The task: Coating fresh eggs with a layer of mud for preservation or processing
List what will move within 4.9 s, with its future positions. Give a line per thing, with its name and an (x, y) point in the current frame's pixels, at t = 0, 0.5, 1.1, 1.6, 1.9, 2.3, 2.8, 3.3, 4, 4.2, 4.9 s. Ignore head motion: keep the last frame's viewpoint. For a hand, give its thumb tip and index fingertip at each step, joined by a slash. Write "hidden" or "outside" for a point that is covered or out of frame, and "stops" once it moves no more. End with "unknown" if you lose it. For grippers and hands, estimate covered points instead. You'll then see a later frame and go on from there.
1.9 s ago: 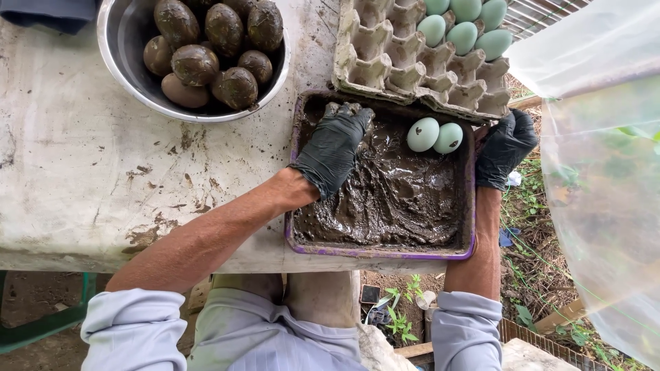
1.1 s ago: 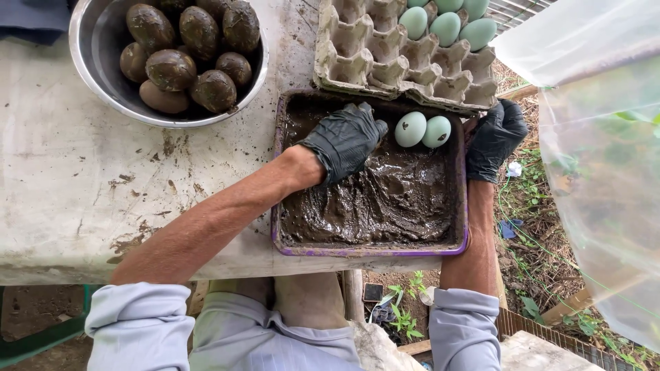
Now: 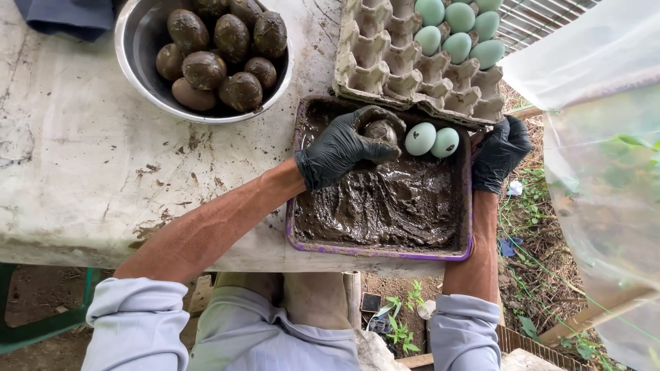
mud-coated egg: (381, 135) (373, 145) (207, 24) (185, 26) (174, 27) (158, 29) stops
duck egg: (420, 138) (420, 138) (420, 138) (420, 138) (420, 138) (420, 138) (423, 142) (418, 142) (407, 171) (405, 186) (381, 167)
left hand: (401, 153)/(399, 125) (396, 140)/(395, 129) (227, 31)/(218, 27) (159, 56)/(155, 42) (157, 50)/(157, 48) (263, 72)/(266, 66) (427, 138)/(428, 128) (422, 147)/(435, 132) (406, 163)/(413, 153) (409, 176)/(414, 165) (389, 170)/(392, 160)

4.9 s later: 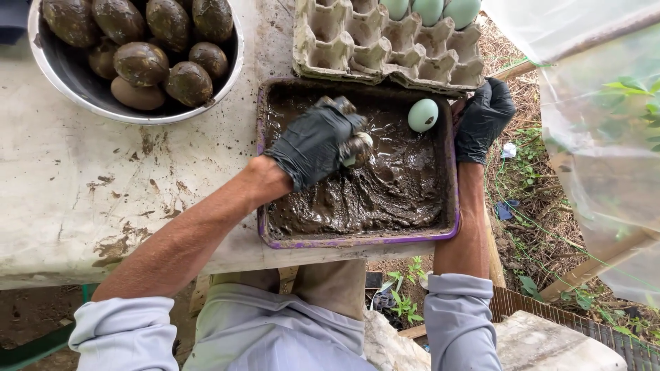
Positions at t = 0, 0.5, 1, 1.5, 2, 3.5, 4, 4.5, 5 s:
duck egg: (356, 148) (360, 151) (364, 153) (358, 148) (363, 172) (340, 152) (355, 162) (351, 144) (336, 164)
left hand: (363, 152)/(365, 140) (370, 153)/(370, 141) (372, 172)/(369, 160) (360, 167)/(356, 154) (366, 184)/(360, 171) (353, 159)/(346, 151) (364, 170)/(355, 133) (373, 138)/(365, 112) (351, 167)/(350, 154)

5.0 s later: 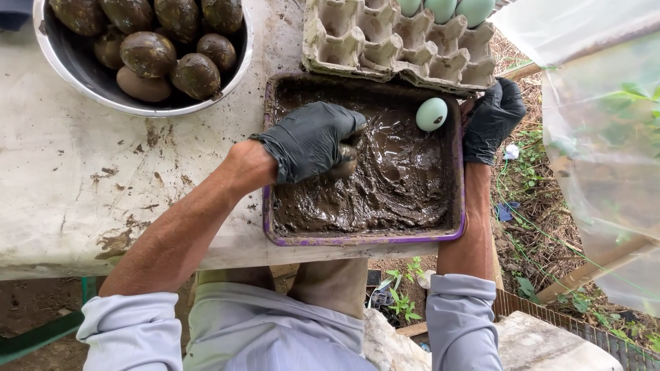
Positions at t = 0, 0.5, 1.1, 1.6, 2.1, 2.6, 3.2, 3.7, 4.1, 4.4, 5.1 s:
duck egg: (342, 161) (341, 145) (359, 144) (368, 189) (371, 138) (376, 142) (355, 121) (359, 124) (360, 135) (369, 139) (355, 138)
left hand: (360, 164)/(358, 151) (351, 174)/(352, 160) (369, 149)/(366, 134) (382, 190)/(381, 193) (367, 133)/(367, 129) (379, 163)/(394, 131) (380, 112)/(377, 93) (382, 124)/(375, 123) (373, 120)/(381, 120) (394, 158)/(402, 121) (388, 137)/(384, 119)

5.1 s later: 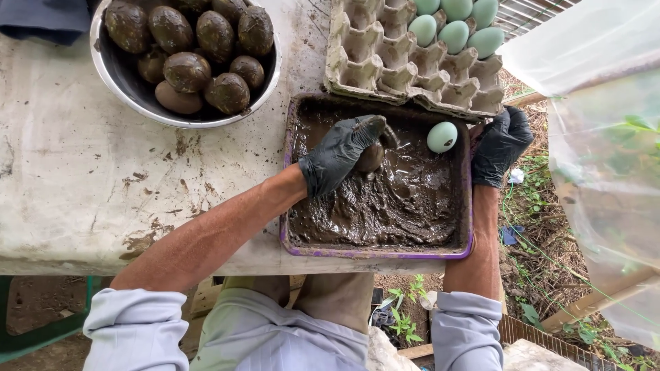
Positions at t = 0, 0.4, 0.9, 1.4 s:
duck egg: (369, 156) (384, 153) (374, 148) (371, 134)
left hand: (401, 156)/(397, 139) (402, 177)/(401, 139) (390, 128)/(388, 143) (390, 155)/(387, 128)

